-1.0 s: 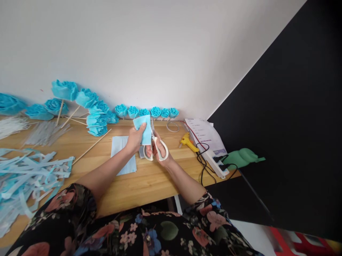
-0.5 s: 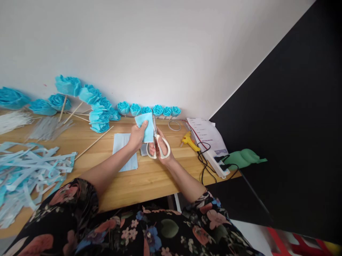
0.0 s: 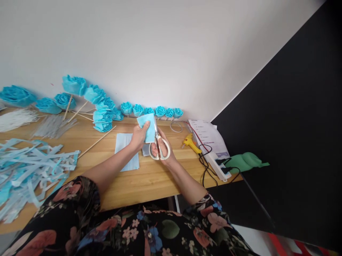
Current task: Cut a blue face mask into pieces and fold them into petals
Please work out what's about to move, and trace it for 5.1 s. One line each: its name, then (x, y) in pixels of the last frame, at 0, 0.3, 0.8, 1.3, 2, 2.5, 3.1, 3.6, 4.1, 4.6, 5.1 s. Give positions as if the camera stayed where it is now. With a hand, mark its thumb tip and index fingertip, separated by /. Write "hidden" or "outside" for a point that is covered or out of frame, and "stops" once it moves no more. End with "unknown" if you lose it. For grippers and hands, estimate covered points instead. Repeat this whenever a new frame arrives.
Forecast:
blue face mask piece: (148, 127) (147, 125) (148, 126) (149, 128) (150, 128) (151, 128) (148, 128) (146, 127) (143, 127) (142, 122) (143, 123)

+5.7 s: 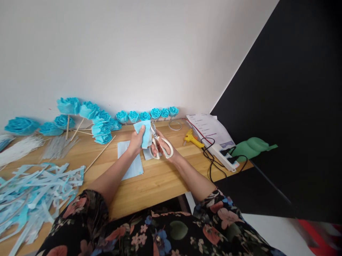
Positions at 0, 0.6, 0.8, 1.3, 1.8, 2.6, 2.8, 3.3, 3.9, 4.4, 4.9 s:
white-handled scissors: (157, 140) (159, 139) (159, 139) (158, 140) (160, 138) (168, 131) (169, 139) (171, 141) stops
blue face mask piece: (145, 132) (148, 133) (149, 133) (149, 133) (151, 135) (149, 134) (148, 133) (150, 135) (144, 141) (136, 143) (133, 148)
left hand: (146, 126)/(146, 131) (150, 128)/(151, 136) (150, 129)/(151, 137) (150, 129)/(151, 136) (153, 130)/(153, 140) (149, 128)/(148, 132) (147, 126)/(146, 130) (152, 127)/(150, 132) (136, 142)/(133, 145) (124, 140)/(120, 140) (122, 144)/(119, 141)
right hand: (158, 137)/(151, 128) (160, 136)/(153, 127) (161, 135)/(153, 130) (162, 136)/(152, 134) (162, 135)/(154, 128) (162, 132)/(166, 122) (168, 139)/(167, 134) (170, 132)/(168, 124) (148, 129)/(156, 136) (144, 137)/(151, 141) (146, 142)/(149, 147)

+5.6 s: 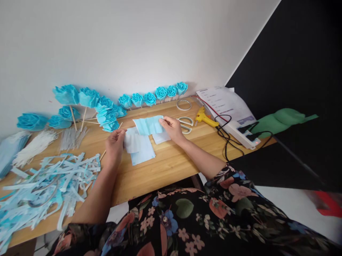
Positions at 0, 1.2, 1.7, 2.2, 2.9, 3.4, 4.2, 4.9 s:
blue face mask piece: (149, 125) (142, 144) (148, 137) (147, 136) (143, 132) (145, 132) (146, 135) (148, 129)
thin white mask layer: (132, 140) (136, 131) (136, 131) (136, 131) hidden hidden hidden hidden
left hand: (125, 131)/(126, 132) (138, 138)/(134, 143) (128, 131)/(136, 130) (140, 138)/(135, 129) (134, 135)/(130, 130) (135, 135)/(130, 126) (134, 136)/(133, 144) (130, 134)/(128, 141)
right hand: (160, 120)/(163, 126) (150, 134)/(153, 136) (153, 128)/(152, 123) (154, 126)/(153, 119) (153, 127)/(150, 119) (154, 125)/(155, 124) (155, 124)/(158, 128) (158, 120)/(161, 126)

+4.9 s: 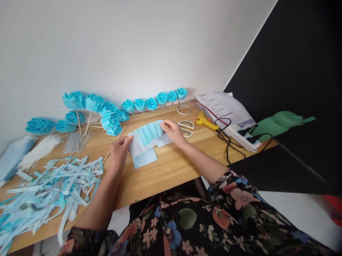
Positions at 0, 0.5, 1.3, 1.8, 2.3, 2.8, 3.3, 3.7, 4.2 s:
blue face mask piece: (150, 132) (164, 121) (148, 136) (146, 132) (150, 126) (148, 128) (152, 130) (154, 134) (155, 134)
thin white mask layer: (137, 144) (137, 144) (146, 153) stops
left hand: (132, 137)/(131, 144) (132, 136)/(132, 141) (148, 134)/(149, 133) (144, 131)/(145, 128) (135, 125)/(147, 124) (149, 131)/(148, 136) (151, 135)/(149, 138) stops
right hand: (160, 124)/(162, 129) (165, 120)/(165, 120) (153, 139)/(150, 139) (155, 130)/(151, 130) (155, 130)/(158, 132) (152, 135)/(153, 132) (154, 136)/(150, 127) (153, 135)/(153, 134) (153, 134)/(158, 136)

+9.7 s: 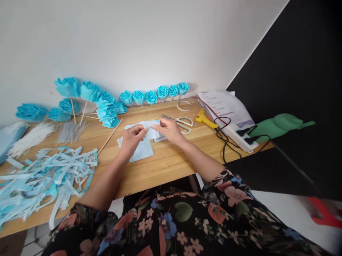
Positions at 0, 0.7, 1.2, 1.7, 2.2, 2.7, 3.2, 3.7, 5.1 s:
blue face mask piece: (151, 129) (147, 127) (146, 128) (144, 127) (147, 128) (149, 128) (149, 128) (150, 128) (152, 129)
left hand: (149, 129)/(147, 133) (144, 125)/(144, 129) (150, 129)/(146, 126) (144, 126)/(141, 128) (148, 128)/(147, 129) (145, 125)/(144, 130) (147, 126)/(145, 133) (147, 127)/(143, 137) (148, 128)/(146, 136)
right hand: (151, 125)/(159, 130) (152, 126)/(154, 127) (152, 126)/(151, 129) (151, 129)/(152, 131) (151, 127)/(156, 131) (152, 124)/(156, 126) (152, 123)/(156, 127) (153, 124)/(156, 127) (152, 124)/(159, 130)

